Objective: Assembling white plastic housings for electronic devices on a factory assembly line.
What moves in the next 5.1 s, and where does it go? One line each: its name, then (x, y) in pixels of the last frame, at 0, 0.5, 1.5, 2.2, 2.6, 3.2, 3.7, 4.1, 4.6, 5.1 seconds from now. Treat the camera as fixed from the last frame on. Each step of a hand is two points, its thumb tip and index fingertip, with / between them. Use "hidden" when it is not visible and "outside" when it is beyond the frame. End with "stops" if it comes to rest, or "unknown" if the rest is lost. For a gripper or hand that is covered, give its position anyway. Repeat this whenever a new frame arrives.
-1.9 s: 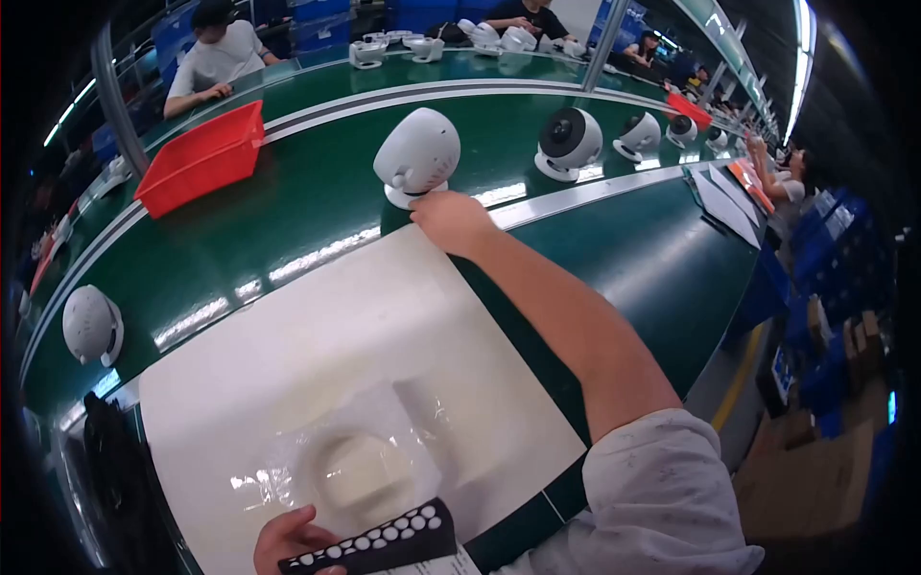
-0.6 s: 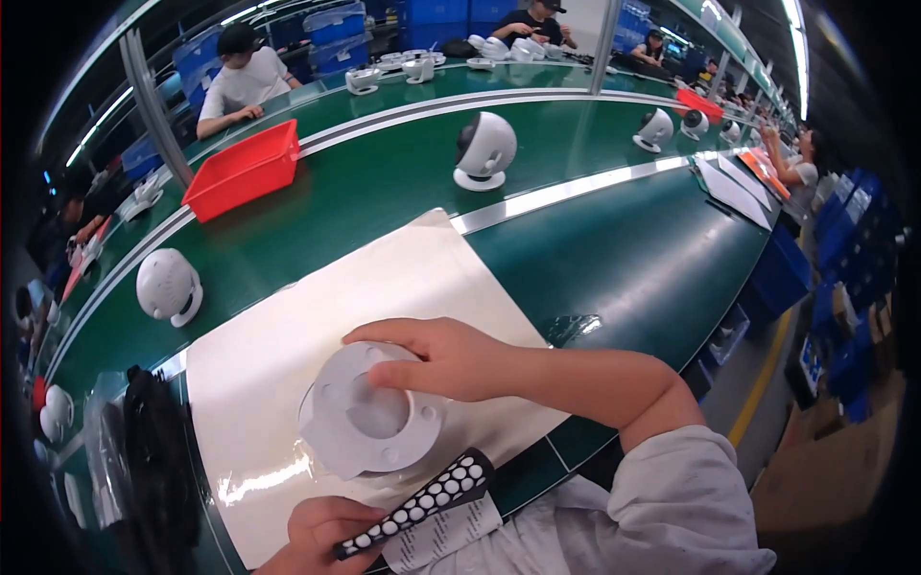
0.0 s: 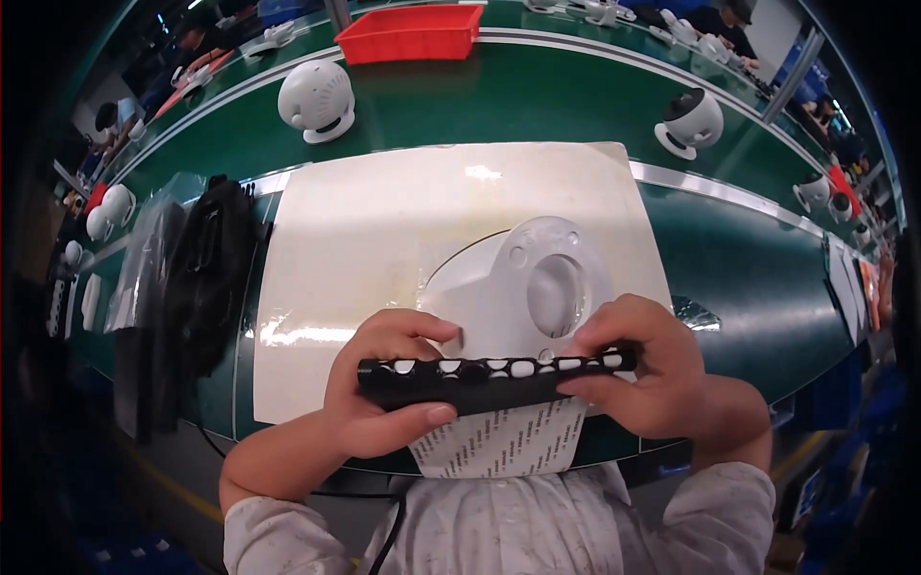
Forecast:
black strip of adhesive pads: (497, 378) (466, 372) (458, 385) (451, 364) (436, 362) (415, 354) (410, 340) (439, 338) (474, 320) (483, 308)
white round device with stand: (518, 292) (518, 292) (474, 283) (471, 279) (462, 278) (459, 272) (459, 271) (461, 258) (485, 266) (484, 250)
left hand: (444, 404)/(423, 376) (427, 402)/(403, 384) (402, 393)/(413, 384) (405, 374)/(412, 361) (397, 373)/(402, 358) (379, 371)/(382, 351) (381, 355)/(383, 330) (399, 351)/(409, 331) (436, 337)/(438, 307) (445, 322)/(441, 297)
right hand: (565, 402)/(573, 336) (569, 375)/(578, 325) (537, 213)/(560, 111) (508, 208)/(521, 100) (452, 222)/(448, 130) (464, 283)/(461, 272) (470, 341)/(473, 306) (475, 351)/(483, 343) (567, 267)/(578, 257) (586, 241)/(600, 216)

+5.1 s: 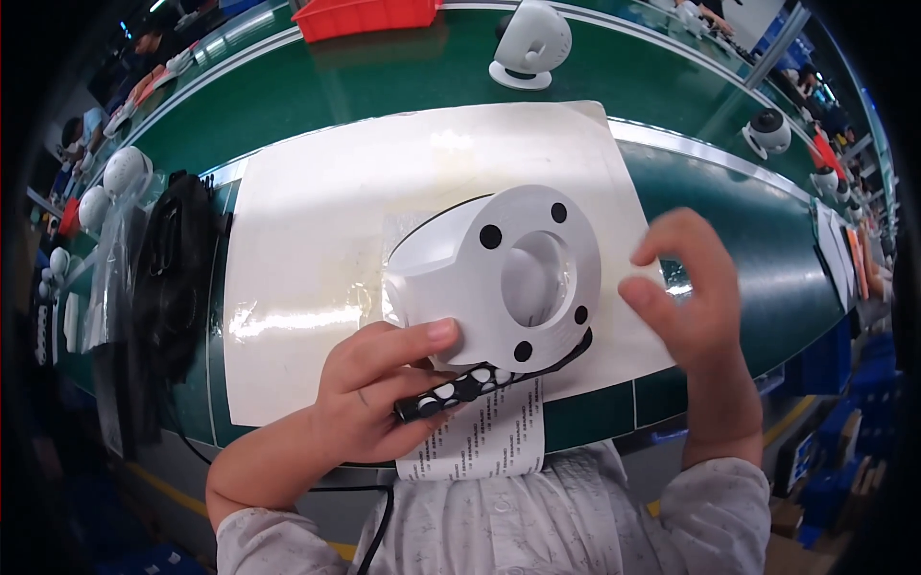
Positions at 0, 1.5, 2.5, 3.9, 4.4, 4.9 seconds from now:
black strip of adhesive pads: (489, 381) (450, 376) (386, 357) (398, 342) (427, 323) (427, 325)
white round device with stand: (492, 279) (638, 63) stops
white round device with stand: (530, 43) (582, 41) (412, 234) (412, 234) (409, 212) (419, 229)
left hand: (445, 392)/(438, 377) (413, 402)/(409, 375) (369, 379)/(349, 368) (379, 367)/(385, 348) (385, 349)/(383, 332) (388, 349)/(390, 325)
right hand: (620, 297)/(639, 263) (559, 84)/(564, 70) (449, 377)/(430, 338) (433, 370)/(391, 354) (478, 225)/(466, 156) (485, 152)/(490, 52)

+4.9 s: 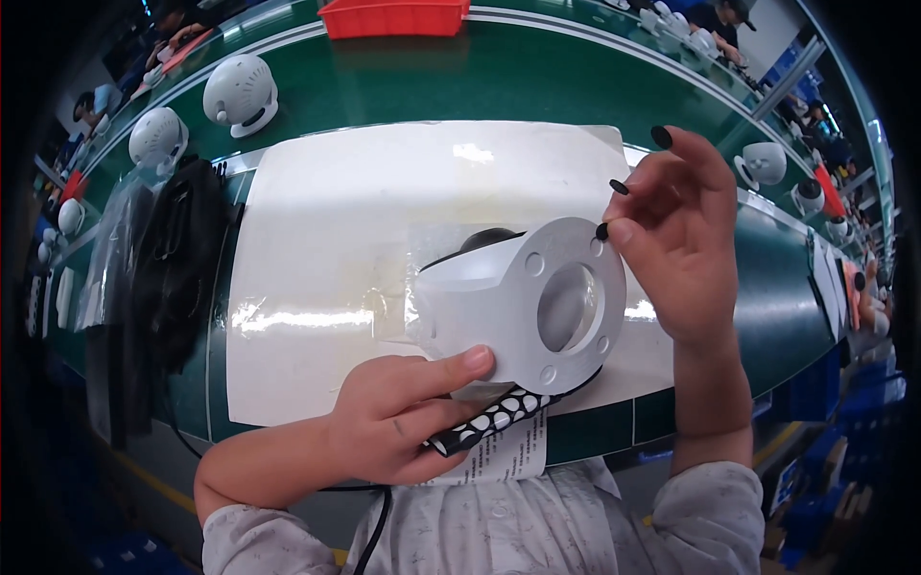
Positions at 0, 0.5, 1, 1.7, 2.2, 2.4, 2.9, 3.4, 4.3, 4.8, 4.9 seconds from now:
black strip of adhesive pads: (511, 411) (512, 405) (514, 396) (516, 389) (510, 367) (512, 359) (442, 395) (502, 380) (505, 388) stops
white round device with stand: (521, 303) (521, 297) (521, 288) (522, 278) (524, 258) (530, 249) (552, 247) (552, 247) (514, 299) (515, 281) (552, 220)
left hand: (461, 430)/(471, 407) (459, 424)/(471, 399) (462, 420)/(475, 395) (470, 405)/(479, 385) (467, 386)/(471, 363) (466, 377)/(469, 353) (435, 380)/(440, 363) (444, 396)/(448, 375) (459, 400)/(455, 389) (452, 403)/(450, 383) (458, 411)/(457, 392)
right hand: (619, 236)/(657, 125) (616, 243)/(652, 139) (601, 242)/(654, 150) (584, 327)/(591, 296) (572, 376)/(578, 321) (549, 408)/(571, 314) (483, 390)/(484, 375) (480, 416)/(473, 407) (598, 352)/(609, 329) (595, 292)/(569, 267) (657, 222)/(626, 195)

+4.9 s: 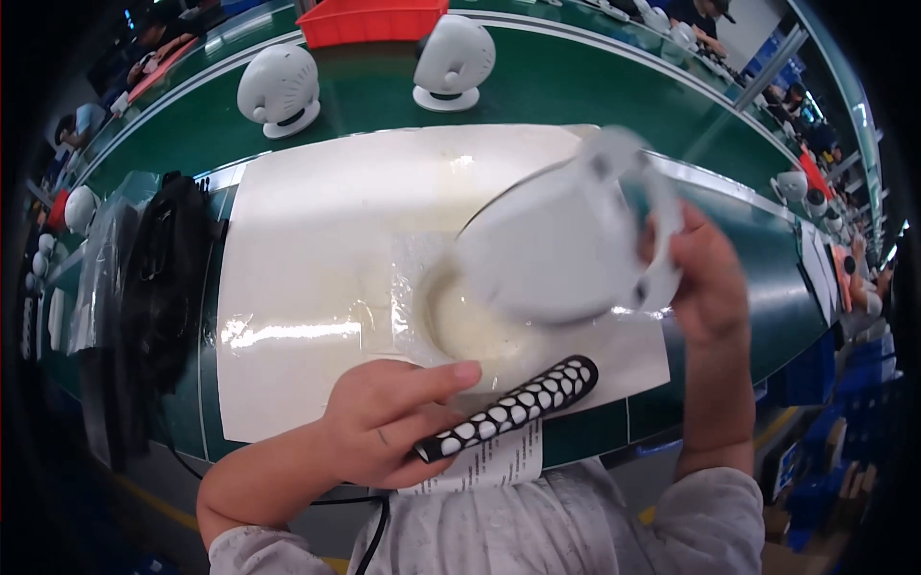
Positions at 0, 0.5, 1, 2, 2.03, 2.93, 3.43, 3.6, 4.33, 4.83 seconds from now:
black strip of adhesive pads: (508, 410) (497, 404) (470, 401) (414, 408) (412, 403) (415, 385) (462, 410) (482, 411) (481, 416) (471, 403)
white round device with stand: (564, 233) (669, 110) (761, 159) stops
white round device with stand: (453, 60) (453, 60) (487, 46) (458, 289) (458, 289) (458, 289) (458, 289) (476, 291) (468, 306) (481, 296)
left hand: (453, 435)/(452, 416) (442, 436)/(446, 410) (426, 430)/(412, 414) (365, 431)/(341, 408) (368, 429)/(343, 404) (387, 409)/(375, 380) (408, 426)/(416, 404) (425, 425)/(443, 406) (422, 427)/(438, 413) (414, 423)/(428, 402)
right hand: (673, 239)/(639, 207) (638, 139)/(639, 136) (472, 107)/(469, 84) (523, 414)/(510, 328) (516, 413)/(504, 341) (520, 394)/(546, 404) (547, 355)/(574, 310) (553, 221)/(589, 92) (578, 258)/(607, 111) (543, 252)/(538, 175)

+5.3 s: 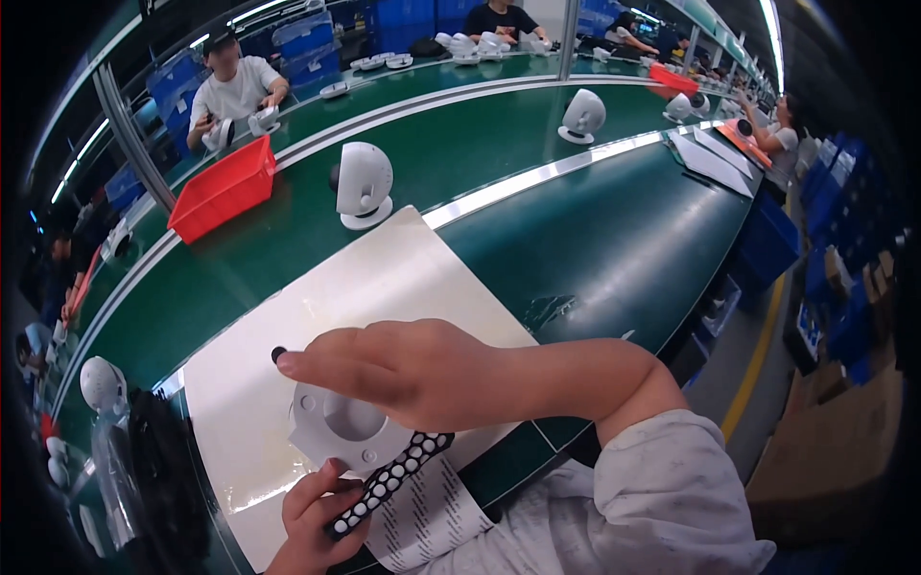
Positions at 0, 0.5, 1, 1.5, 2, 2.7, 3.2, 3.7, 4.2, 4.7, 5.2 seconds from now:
black strip of adhesive pads: (389, 482) (390, 468) (397, 480) (383, 488) (377, 485) (376, 480) (373, 472) (365, 469) (368, 460) (374, 453) (375, 456)
white round device with stand: (345, 417) (350, 413) (327, 420) (307, 434) (304, 434) (294, 427) (307, 412) (310, 404) (310, 398) (319, 390) (319, 390)
left hand: (351, 507)/(345, 495) (356, 495)/(344, 480) (372, 506)/(365, 482) (360, 517)/(359, 492) (358, 512)/(353, 491) (356, 501)/(355, 485) (357, 497)/(352, 477) (358, 484)/(342, 467) stops
right hand: (369, 388)/(284, 367) (350, 387)/(289, 342) (327, 368)/(296, 355) (324, 394)/(288, 377) (322, 397)/(280, 388) (319, 394)/(273, 354) (357, 411)/(358, 385) (389, 458)/(382, 411) (400, 449)/(396, 449) (404, 374)/(401, 371) (413, 384)/(394, 359)

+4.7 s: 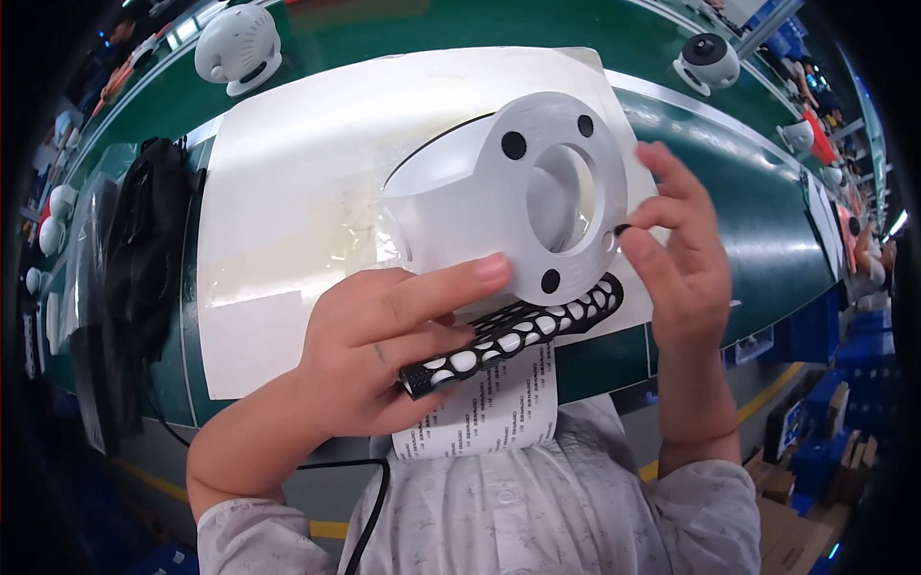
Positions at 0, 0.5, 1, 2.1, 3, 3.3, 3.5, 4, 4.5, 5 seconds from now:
black strip of adhesive pads: (514, 335) (507, 338) (435, 285) (326, 286) (290, 352) (282, 338) (284, 343) (284, 347) (323, 303) (334, 290)
white round device with stand: (507, 201) (502, 202) (604, 31) (612, 16) stops
white round device with stand: (708, 63) (708, 63) (708, 63) (705, 80) (298, 231) (298, 231) (298, 231) (298, 231) (298, 231) (304, 176)
left hand: (450, 360)/(455, 336) (447, 356)/(451, 333) (391, 319)/(379, 268) (280, 297)/(271, 277) (269, 378)/(252, 359) (269, 371)/(249, 342) (277, 371)/(258, 351) (287, 369)/(269, 358) (299, 337)/(291, 325) (307, 315)/(302, 295)
right hand: (622, 250)/(625, 244) (608, 264)/(606, 218) (610, 58)/(605, 50) (704, 79)/(710, 74) (347, 334)/(315, 258) (363, 344)/(338, 302) (363, 346)/(347, 303) (351, 350)/(317, 348) (326, 376)/(256, 370) (335, 105)/(315, 9)

